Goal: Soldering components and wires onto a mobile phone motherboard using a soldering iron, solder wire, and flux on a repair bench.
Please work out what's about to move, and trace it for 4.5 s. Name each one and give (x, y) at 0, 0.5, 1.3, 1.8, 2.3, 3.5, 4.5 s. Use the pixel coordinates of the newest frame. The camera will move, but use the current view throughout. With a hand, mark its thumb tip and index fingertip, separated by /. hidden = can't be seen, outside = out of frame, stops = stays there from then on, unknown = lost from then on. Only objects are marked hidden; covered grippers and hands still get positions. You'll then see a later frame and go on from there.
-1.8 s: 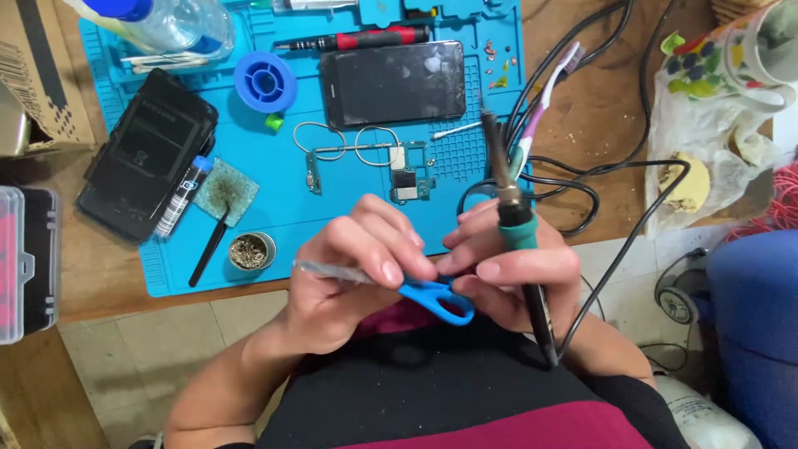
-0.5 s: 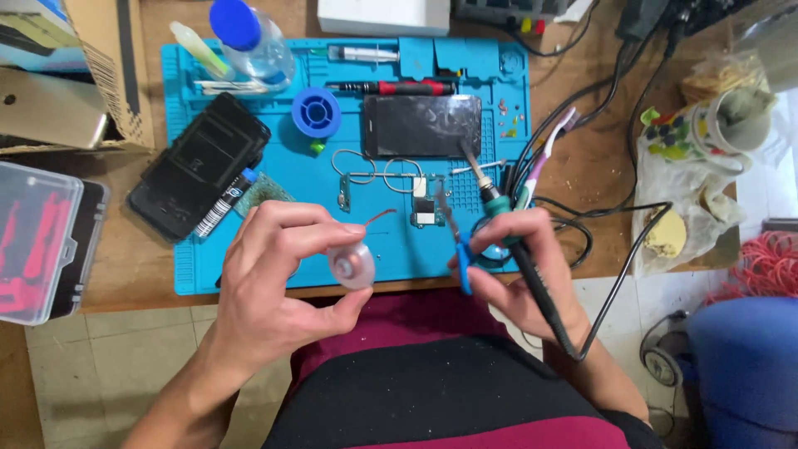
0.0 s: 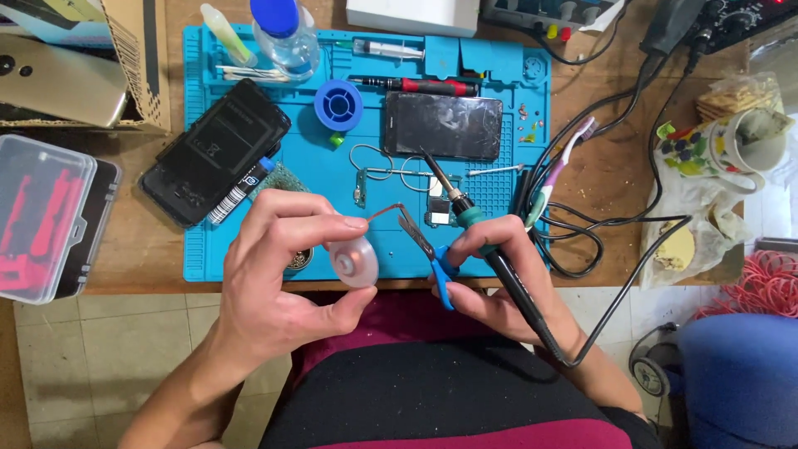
soldering iron with teal grip: (473, 221) (471, 219) (470, 219) (444, 215) (404, 202) (511, 184) (500, 267)
blue-handled scissors: (429, 252) (430, 254) (430, 256) (411, 239) (369, 209) (339, 198) (339, 198)
white spool of desoldering wick: (353, 262) (359, 265) (358, 264) (310, 264) (358, 277) (436, 247) (434, 236)
left hand: (375, 286)/(353, 225) (379, 284)/(361, 231) (376, 283)/(361, 234) (326, 279)/(308, 228) (376, 288)/(354, 257) (449, 244)/(453, 240) (440, 214)/(439, 221)
right hand: (447, 288)/(466, 248) (448, 284)/(465, 249) (444, 284)/(463, 245) (419, 249)/(421, 227) (396, 237)/(379, 215) (463, 227)/(507, 203) (495, 278)/(514, 263)

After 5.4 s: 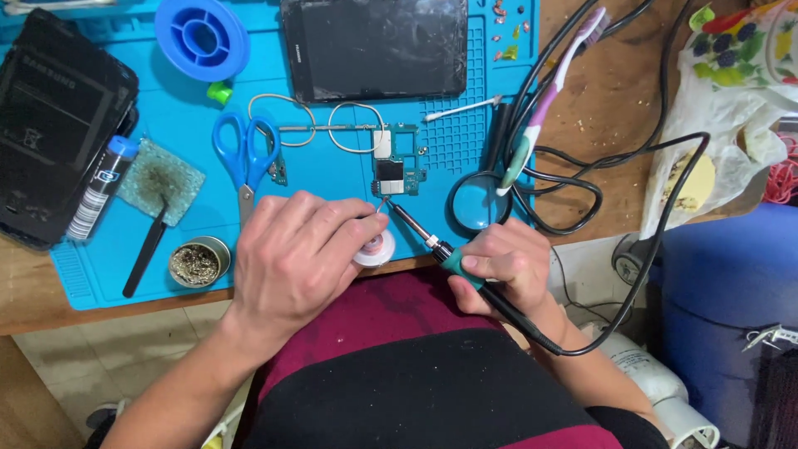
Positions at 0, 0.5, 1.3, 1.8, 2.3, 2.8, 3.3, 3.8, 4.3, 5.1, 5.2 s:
left hand: (384, 223)/(377, 219) (382, 214)/(379, 211) (382, 206)/(379, 205) (380, 207)/(381, 206) (376, 208)/(375, 210) (377, 207)/(375, 208) (380, 207)/(375, 209) (376, 201)/(379, 204) stops
right hand: (450, 275)/(473, 266) (450, 270)/(472, 261) (451, 267)/(471, 257) (448, 267)/(471, 255) (448, 267)/(471, 253) (449, 265)/(470, 253) (449, 264)/(472, 252) (458, 267)/(479, 254) (466, 269)/(488, 254) (454, 266)/(474, 254) (452, 265)/(473, 254)

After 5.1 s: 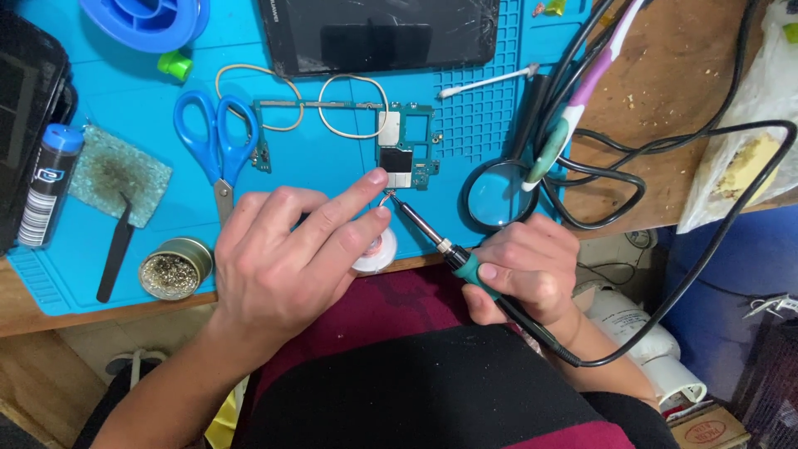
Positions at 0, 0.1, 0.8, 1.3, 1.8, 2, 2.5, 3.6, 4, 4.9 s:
left hand: (381, 206)/(378, 215) (380, 205)/(375, 216) (372, 205)/(381, 215) (375, 205)/(381, 214) (383, 209)/(385, 212) (380, 205)/(385, 213) (378, 201)/(389, 207) stops

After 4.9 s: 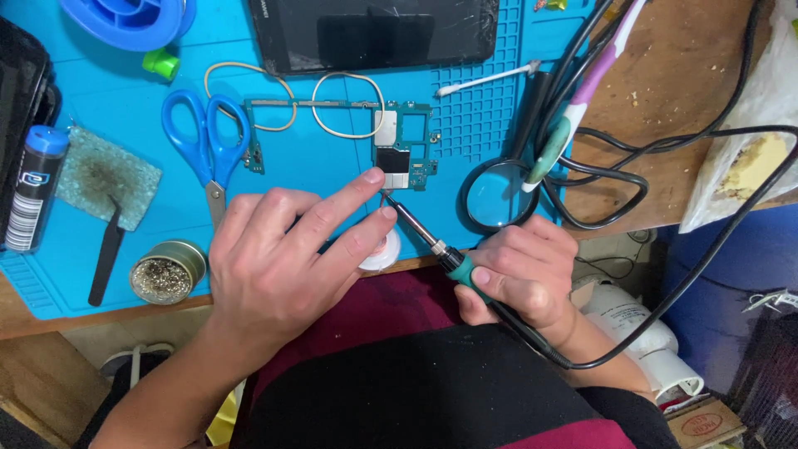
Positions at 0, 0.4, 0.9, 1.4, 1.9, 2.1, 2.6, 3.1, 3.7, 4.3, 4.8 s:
white spool of desoldering wick: (377, 248) (377, 248) (376, 247) (376, 246) (375, 246) (373, 248) (377, 247) (362, 243) (356, 242) stops
left hand: (381, 211)/(388, 211) (377, 204)/(392, 210) (378, 208)/(396, 208) (382, 208)/(396, 210) (378, 208)/(399, 210) (380, 212)/(399, 213) (384, 221)/(392, 216) (359, 277)/(371, 271) (354, 283)/(367, 278) (366, 267)/(373, 271) (364, 260)/(376, 270)

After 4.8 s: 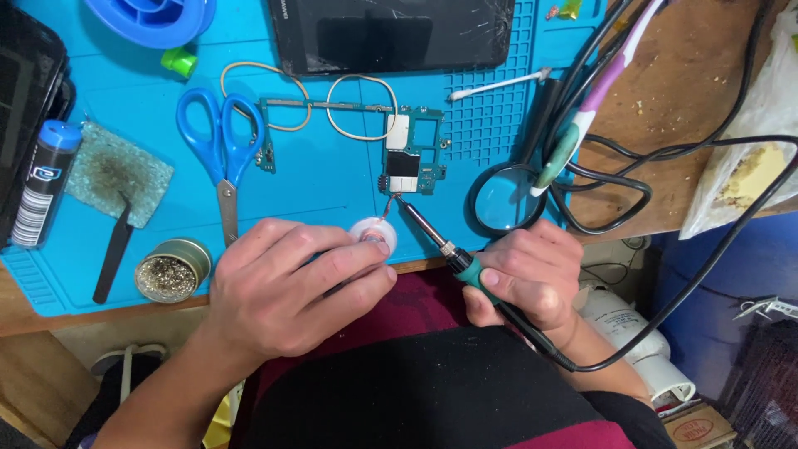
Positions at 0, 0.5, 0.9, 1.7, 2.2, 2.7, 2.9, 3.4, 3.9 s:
soldering iron with teal grip: (471, 272) (471, 271) (469, 272) (471, 272) (491, 282) (499, 279) (499, 278) (480, 273) (474, 270)
left hand: (379, 260)/(390, 270) (381, 262)/(388, 270) (382, 260)/(390, 269) (388, 256)/(389, 268) (390, 263)/(394, 273) (383, 252)/(393, 248) (382, 246)/(393, 239) (385, 231)/(390, 230) (385, 227)/(393, 226)
right hand: (470, 285)/(492, 279) (467, 285)/(492, 279) (465, 287)/(490, 280) (467, 286)/(495, 280) (490, 298)/(520, 286) (501, 297)/(528, 284) (499, 297)/(527, 284) (484, 292)/(508, 278) (477, 288)/(500, 274)

